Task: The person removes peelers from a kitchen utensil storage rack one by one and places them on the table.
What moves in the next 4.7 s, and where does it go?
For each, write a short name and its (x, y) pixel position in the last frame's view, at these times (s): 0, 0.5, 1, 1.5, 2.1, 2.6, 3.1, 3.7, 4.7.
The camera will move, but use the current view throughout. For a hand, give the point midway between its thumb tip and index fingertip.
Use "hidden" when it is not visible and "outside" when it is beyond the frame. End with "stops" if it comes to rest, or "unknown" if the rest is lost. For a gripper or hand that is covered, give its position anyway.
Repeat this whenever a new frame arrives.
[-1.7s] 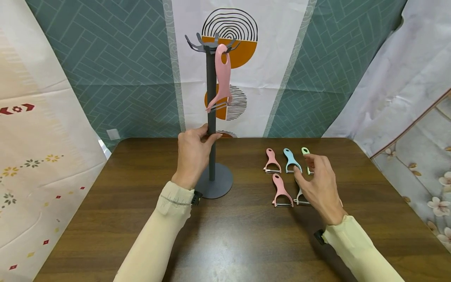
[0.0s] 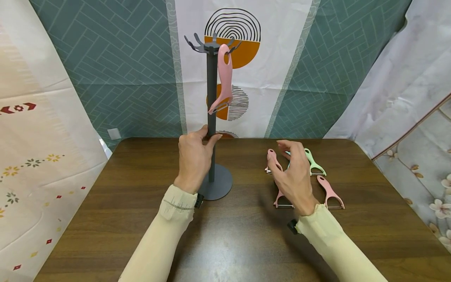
right hand: (272, 148) (263, 146) (255, 140) (247, 135) (243, 125) (236, 118) (228, 111) (219, 103) (214, 97)

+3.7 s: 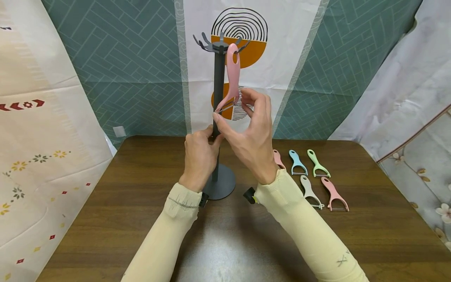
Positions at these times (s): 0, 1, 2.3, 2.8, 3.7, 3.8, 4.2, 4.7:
pink peeler: (233, 78) (233, 78) (244, 72) (254, 78) (267, 86) (269, 88) (274, 93) (278, 98)
right hand: (226, 102) (221, 97) (230, 92) (241, 96) (255, 105) (257, 107) (262, 111) (266, 114)

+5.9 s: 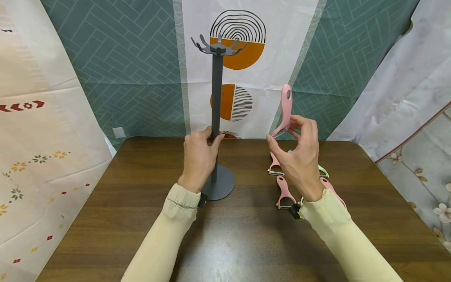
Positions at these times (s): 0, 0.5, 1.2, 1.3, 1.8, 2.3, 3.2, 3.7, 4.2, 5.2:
pink peeler: (286, 113) (289, 119) (294, 123) (295, 123) (301, 126) (306, 129) (316, 135) (323, 137) (326, 139) (336, 145)
right hand: (276, 128) (279, 132) (285, 136) (286, 136) (293, 139) (298, 141) (309, 148) (316, 150) (319, 153) (330, 157)

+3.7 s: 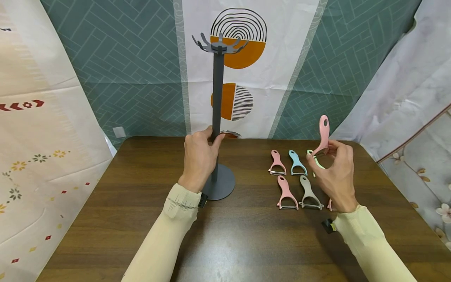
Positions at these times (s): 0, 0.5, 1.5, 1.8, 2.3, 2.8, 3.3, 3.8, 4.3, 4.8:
pink peeler: (324, 137) (328, 139) (337, 144) (340, 147) (342, 153) (343, 162) (346, 165) (345, 168) (344, 171) (342, 173)
right hand: (317, 150) (320, 153) (331, 157) (334, 159) (337, 165) (339, 172) (342, 176) (344, 178) (344, 180) (343, 182)

